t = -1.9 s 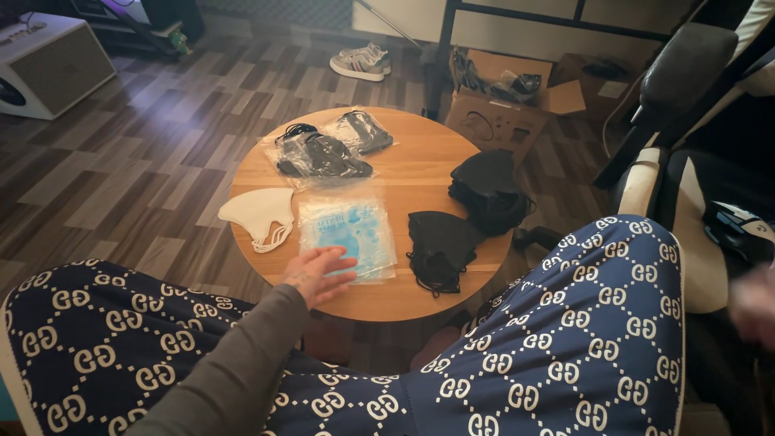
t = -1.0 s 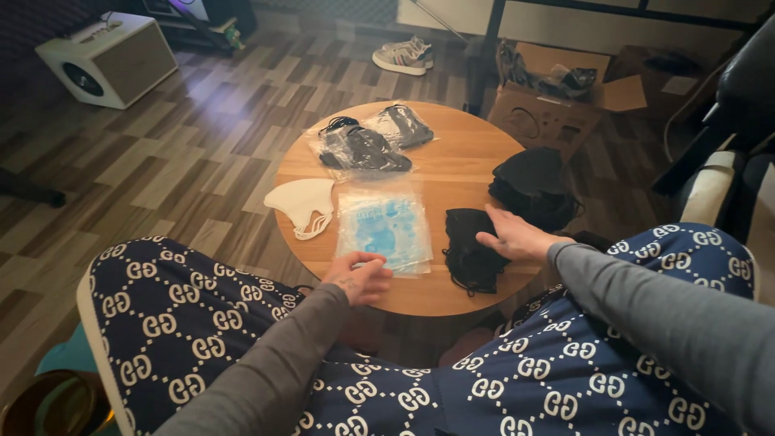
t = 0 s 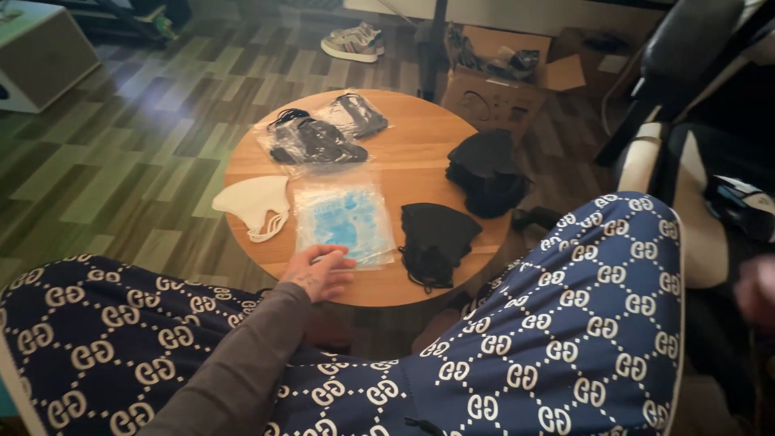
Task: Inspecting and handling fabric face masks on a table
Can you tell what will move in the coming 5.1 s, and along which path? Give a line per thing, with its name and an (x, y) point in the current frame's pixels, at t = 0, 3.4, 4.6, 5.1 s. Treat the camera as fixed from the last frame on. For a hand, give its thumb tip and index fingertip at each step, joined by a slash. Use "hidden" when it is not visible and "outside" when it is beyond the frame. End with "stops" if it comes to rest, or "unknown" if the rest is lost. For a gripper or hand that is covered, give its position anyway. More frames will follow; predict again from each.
thick stack of black fabric masks: hidden hidden (462, 226) (446, 189)
left hand: (343, 253)/(345, 252) (417, 162)/(415, 157) (457, 209)/(428, 185) (443, 182)/(412, 195)

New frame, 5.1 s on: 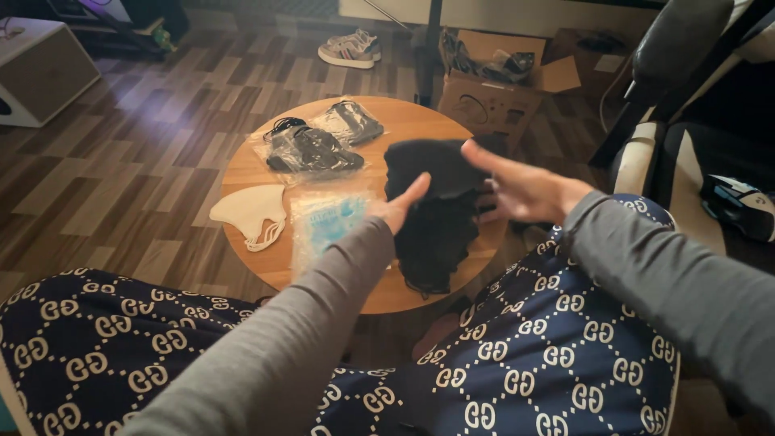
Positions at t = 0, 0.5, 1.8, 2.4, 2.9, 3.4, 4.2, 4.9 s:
thick stack of black fabric masks: (436, 188) (447, 213) (423, 222) stops
black fabric mask: hidden hidden (446, 207) (391, 245) (349, 259) (358, 264) (346, 245) (333, 239)
black fabric mask: hidden hidden hidden hidden hidden (445, 204) (390, 274) (369, 263)
left hand: (435, 182)/(406, 196) (440, 216)/(406, 223) (345, 252)/(347, 253) (379, 231)/(369, 229) (338, 249)/(320, 257) (335, 262)/(320, 265) (357, 245)/(353, 253) (341, 226)/(341, 249)
right hand: (456, 134)/(475, 154) (446, 201)/(471, 190) (474, 214)/(489, 196) (422, 222)/(421, 209) (457, 200)/(460, 189) (460, 218)/(482, 192) (417, 246)/(414, 237) (391, 242)/(397, 234)

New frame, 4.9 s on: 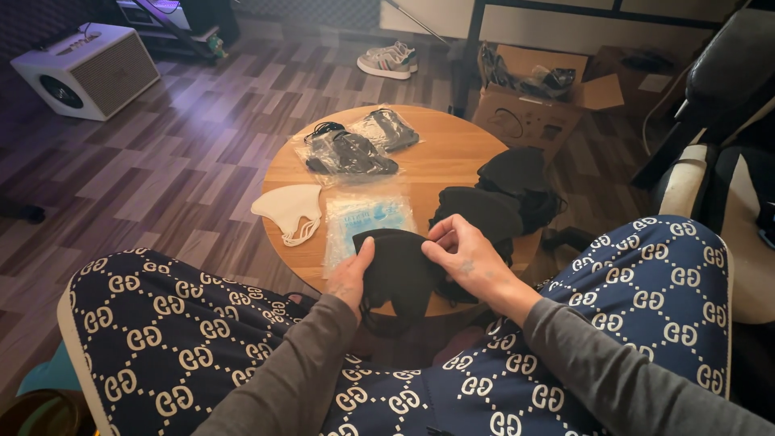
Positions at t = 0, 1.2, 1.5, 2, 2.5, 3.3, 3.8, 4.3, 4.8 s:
black fabric mask: (401, 266) (400, 259) (398, 254) (384, 260) (386, 262) (359, 245) hidden hidden hidden
black fabric mask: hidden hidden hidden (479, 215) (479, 215) (412, 265) (403, 262) stops
left hand: (378, 227)/(373, 251) (364, 226)/(374, 219) (398, 242)/(394, 250) (374, 250)/(358, 261) (374, 251)/(359, 262) (383, 248)/(374, 260) (396, 241)/(401, 247) (387, 225)/(394, 233) (358, 224)/(369, 217)
right hand: (424, 248)/(430, 241) (416, 236)/(410, 238) (417, 228)/(414, 227) (492, 230)/(508, 200) (496, 229)/(515, 202) (433, 245)/(432, 236) (421, 241)/(425, 234) (423, 231)/(419, 238) (421, 233)/(413, 243)

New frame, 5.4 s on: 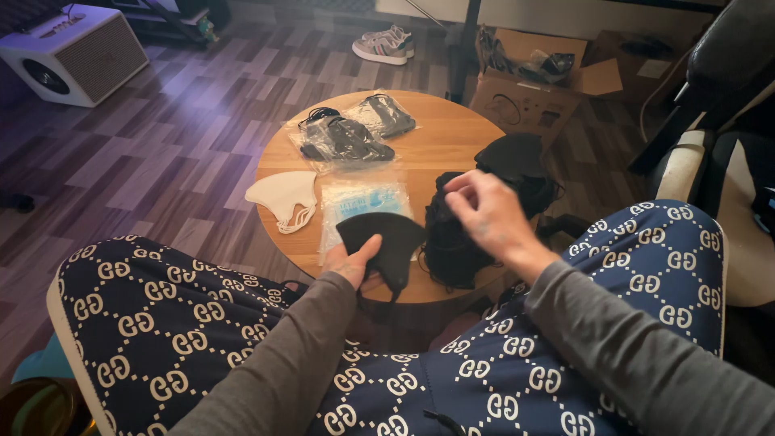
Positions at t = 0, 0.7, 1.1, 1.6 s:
black fabric mask: hidden (473, 200) (480, 197) (405, 246)
left hand: (403, 237)/(385, 244) (385, 240)/(372, 249) (390, 234)/(374, 243) (397, 244)/(392, 247)
right hand: (450, 196)/(447, 188) (491, 214)/(511, 186) (509, 180)/(508, 173) (422, 224)/(426, 216)

